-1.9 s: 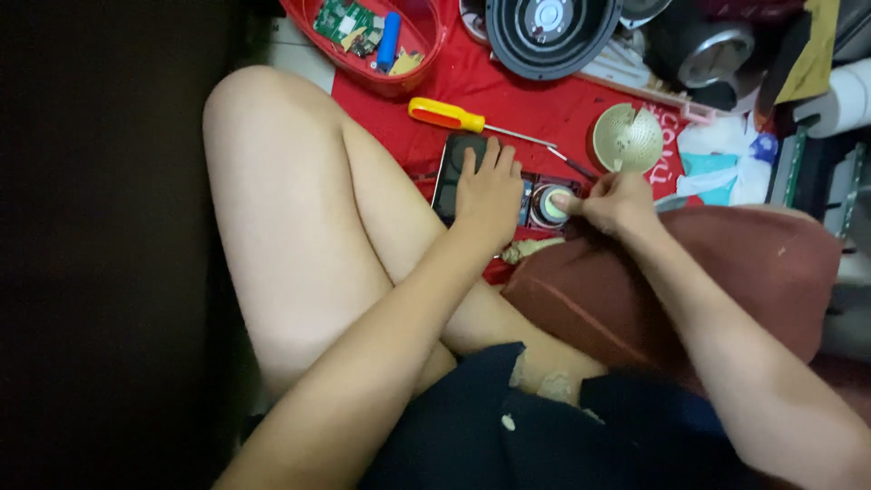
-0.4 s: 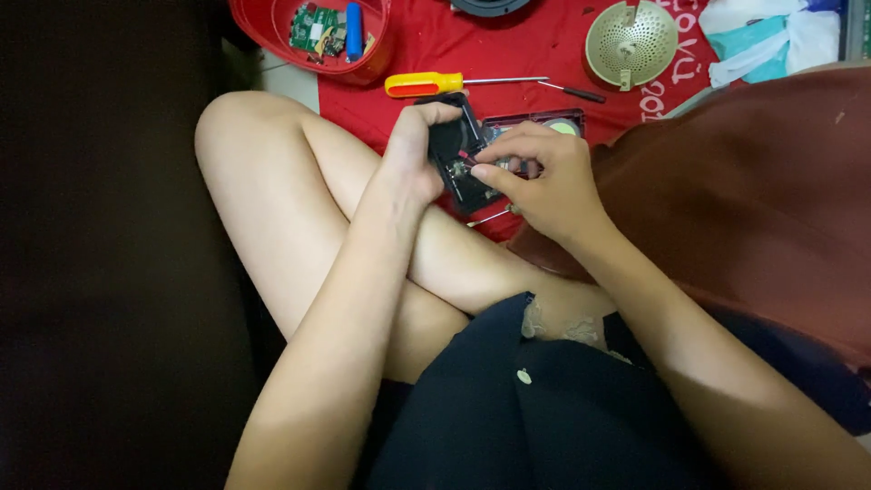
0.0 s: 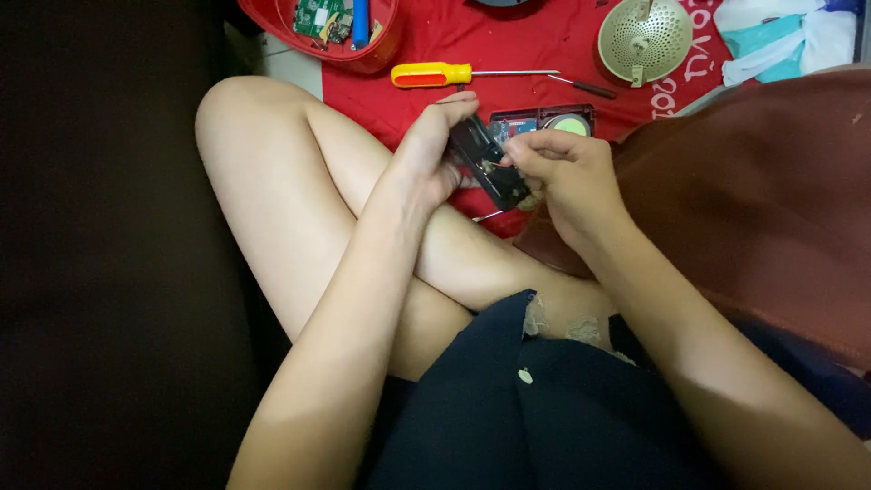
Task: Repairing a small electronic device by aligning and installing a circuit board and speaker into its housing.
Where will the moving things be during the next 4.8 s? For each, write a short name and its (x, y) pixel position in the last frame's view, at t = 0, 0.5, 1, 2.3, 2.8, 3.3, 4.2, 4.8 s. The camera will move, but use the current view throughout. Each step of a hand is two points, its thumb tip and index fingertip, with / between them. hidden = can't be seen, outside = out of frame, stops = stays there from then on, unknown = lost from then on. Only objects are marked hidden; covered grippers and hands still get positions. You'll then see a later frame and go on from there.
black radio back cover: (487, 163) (505, 174) (499, 189) (517, 167) (502, 155) (503, 168) (537, 165) (564, 162)
red radio housing with circuit board and speaker: (542, 128) (542, 128) (542, 128) (535, 99) (546, 102) (546, 118) (546, 23) (562, 66)
left hand: (467, 102)/(475, 90) (475, 120)/(471, 116) (470, 151)/(459, 113) (521, 122)/(522, 102) (527, 84)/(521, 78) (570, 126)/(557, 103) outside/(496, 13) (580, 102)/outside
right hand: (516, 151)/(508, 153) (525, 139)/(525, 143) (514, 174)/(512, 170) (520, 149)/(515, 149) (531, 136)/(523, 138) (532, 161)/(526, 161) (576, 100)/(566, 110) (609, 108)/(604, 97)

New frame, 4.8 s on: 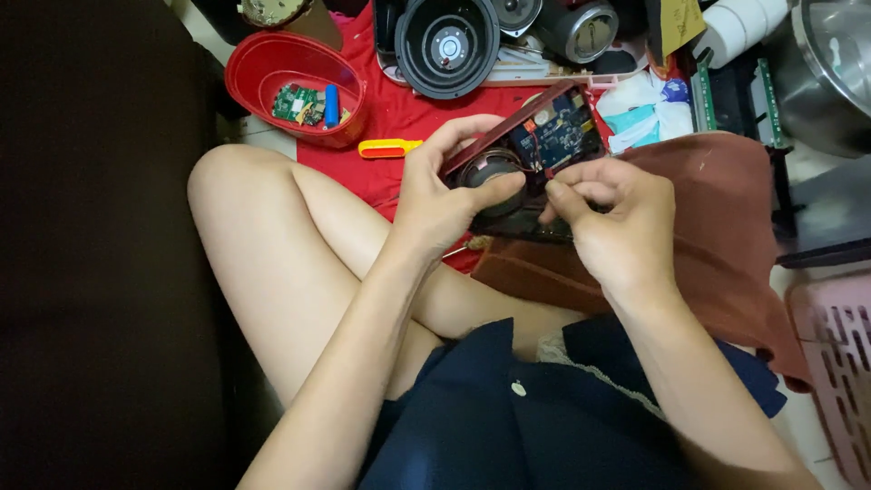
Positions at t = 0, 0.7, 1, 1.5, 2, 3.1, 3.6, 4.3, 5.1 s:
black radio back cover: (528, 226) (532, 227) (531, 232) (531, 228) (527, 235) (547, 225) (537, 276) (578, 177) (544, 211)
red radio housing with circuit board and speaker: (524, 155) (528, 160) (525, 166) (521, 167) (522, 175) (508, 181) (525, 185) (517, 154) (497, 159)
left hand: (536, 182)/(502, 118) (524, 181)/(500, 121) (526, 178)/(509, 110) (524, 174)/(508, 108) (531, 187)/(512, 124) (519, 189)/(491, 131) (533, 212)/(506, 143) (510, 159)/(483, 118) (496, 166)/(464, 114)
right hand: (555, 188)/(550, 181) (554, 187)/(547, 184) (562, 195)/(553, 190) (560, 189)/(556, 185) (554, 188)/(562, 190) (575, 171)/(588, 147) (537, 190)/(562, 178) (620, 188)/(574, 180) (520, 222)/(540, 180)

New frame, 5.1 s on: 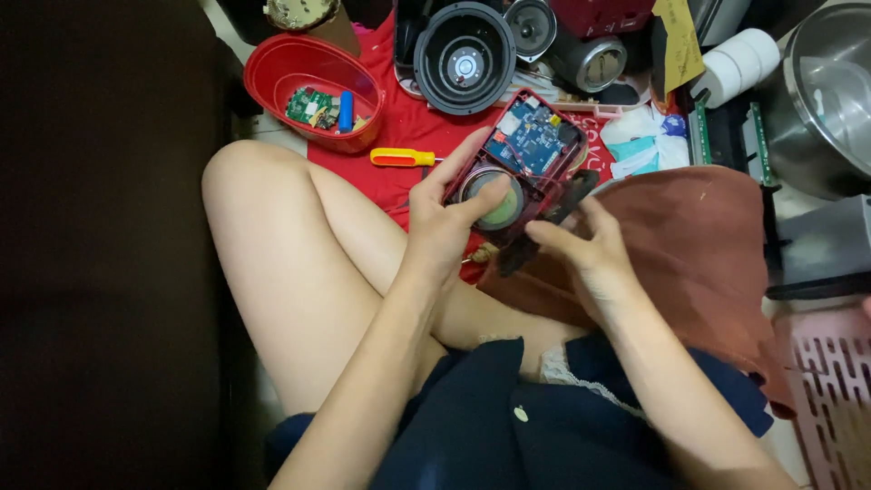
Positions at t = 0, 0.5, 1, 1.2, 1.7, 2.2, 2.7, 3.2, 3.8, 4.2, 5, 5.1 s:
black radio back cover: (548, 222) (555, 209) (524, 230) (520, 235) (528, 241) (601, 195) (630, 197) (592, 180) (589, 184) (580, 192) (591, 205) (589, 207)
red radio housing with circuit board and speaker: (514, 166) (493, 186) (466, 245) (464, 248) (472, 255) (526, 205) (581, 156) (563, 171) (562, 183) (561, 194) (571, 207) (568, 207)
left hand: (510, 174)/(479, 126) (490, 202)/(479, 168) (446, 162)/(504, 194) (441, 150)/(507, 214) (442, 140)/(512, 206) (503, 211)/(517, 184) (569, 220)/(559, 153) (568, 224)/(553, 161) (556, 190)/(548, 160) (548, 211)/(550, 164) (561, 228)/(561, 179) (560, 228)/(559, 176)
right hand: (526, 231)/(545, 194) (563, 256)/(542, 155) (550, 265)/(491, 190) (551, 279)/(489, 199) (550, 293)/(493, 205) (591, 251)/(608, 143) (674, 188)/(637, 172) (585, 161)/(605, 143) (567, 179)/(593, 132) (562, 199)/(573, 127) (578, 201)/(578, 146) (573, 203)/(575, 145)

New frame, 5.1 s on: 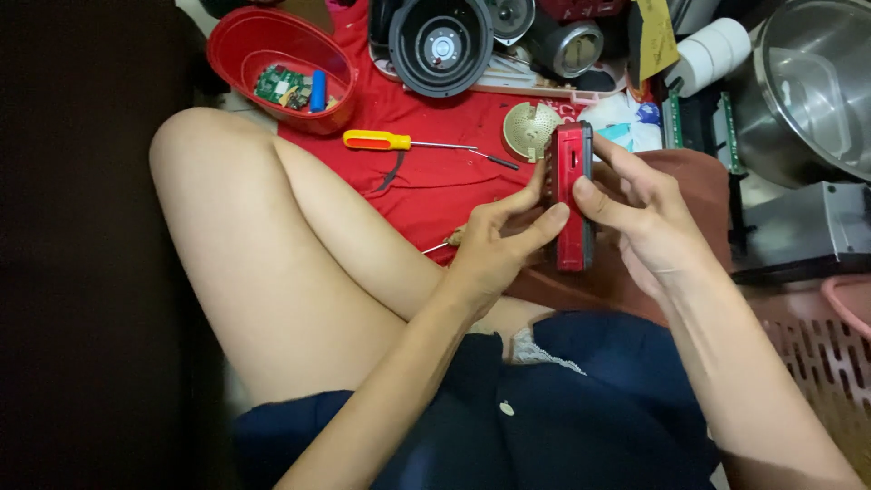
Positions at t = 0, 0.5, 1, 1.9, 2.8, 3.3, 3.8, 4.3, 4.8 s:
black radio back cover: (588, 196) (567, 183) (554, 186) (567, 197) (555, 196) (545, 202) (543, 211) (543, 178) (558, 185)
red radio housing with circuit board and speaker: (568, 196) (545, 184) (516, 165) (538, 162) (567, 144) (553, 152) (557, 162) (526, 142) (552, 141)
left hand: (561, 215)/(558, 166) (562, 258)/(567, 190) (544, 252)/(546, 172) (539, 254)/(531, 179) (525, 249)/(520, 183) (517, 253)/(514, 188) (514, 258)/(514, 201) (520, 200)/(499, 150) (524, 205)/(518, 142)
right hand: (575, 191)/(575, 136) (541, 208)/(571, 129) (555, 181)/(570, 134) (610, 166)/(620, 135) (564, 186)/(648, 160) (555, 197)/(604, 165) (556, 198)/(595, 169) (595, 158)/(600, 141) (609, 191)/(630, 147)

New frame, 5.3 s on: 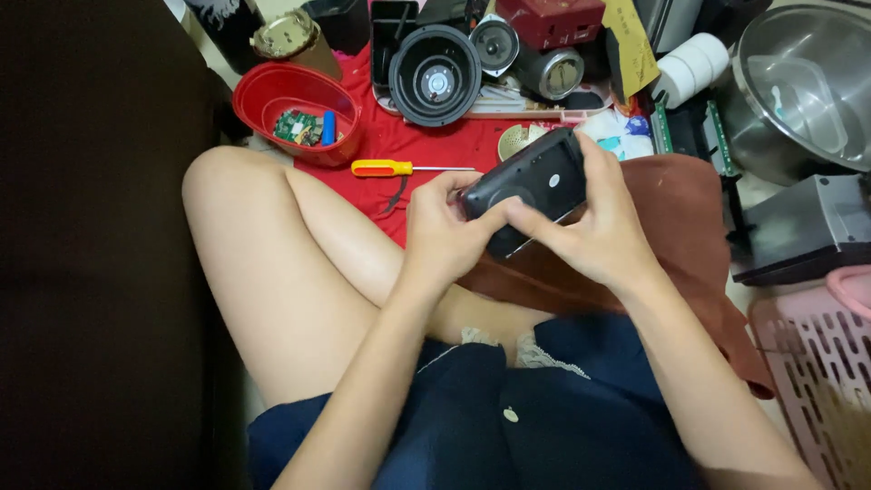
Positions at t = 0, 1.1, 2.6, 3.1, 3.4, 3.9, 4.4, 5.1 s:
black radio back cover: (528, 191) (533, 188) (546, 178) (581, 194) (581, 197) (515, 219) (517, 208) (528, 208)
red radio housing with circuit board and speaker: (506, 163) (509, 187) (525, 173) (570, 180) (572, 181) (507, 198) (510, 174) (502, 193)
left hand: (516, 200)/(487, 178) (483, 171)/(510, 194) (580, 220)/(544, 179) (570, 232)/(549, 172) (570, 232)/(550, 175) (501, 252)/(495, 194) (508, 221)/(472, 173) (516, 224)/(481, 184)
right hand: (505, 213)/(567, 134) (504, 252)/(545, 145) (503, 244)/(564, 137) (542, 202)/(629, 154) (532, 213)/(632, 154) (560, 208)/(560, 157) (569, 180)/(568, 166) (578, 194)/(563, 184)

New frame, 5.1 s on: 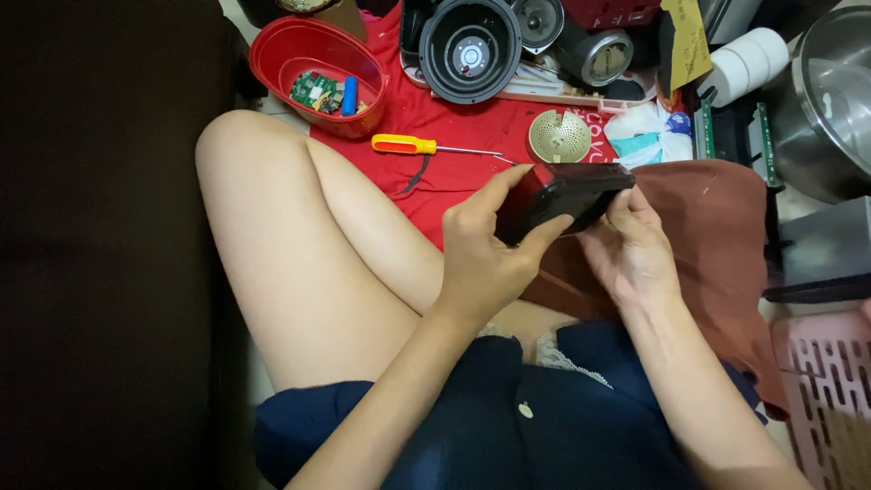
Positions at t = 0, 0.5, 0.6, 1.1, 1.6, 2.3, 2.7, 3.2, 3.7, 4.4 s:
black radio back cover: (574, 201) (590, 212) (590, 212) (566, 221) (551, 212) (522, 222) (473, 202) (457, 211) (455, 214) (453, 220)
red radio housing with circuit board and speaker: (547, 182) (572, 194) (572, 194) (575, 247) (561, 234) (531, 252) (474, 230) (459, 237) (456, 240) (455, 245)
left hand: (568, 218)/(535, 171) (589, 230)/(568, 176) (589, 234)/(564, 179) (538, 207)/(521, 223) (506, 212)/(518, 218) (502, 210)/(479, 221) (452, 200)/(425, 187) (444, 214)/(409, 197) (436, 217)/(406, 198) (432, 220)/(414, 191)
right hand: (625, 190)/(608, 179) (630, 198)/(618, 170) (633, 193)/(622, 180) (575, 196)/(589, 211) (593, 175)/(594, 195) (571, 205)/(571, 214) (509, 199)/(515, 200) (491, 205)/(498, 210) (490, 206)/(496, 218) (483, 222)/(499, 229)

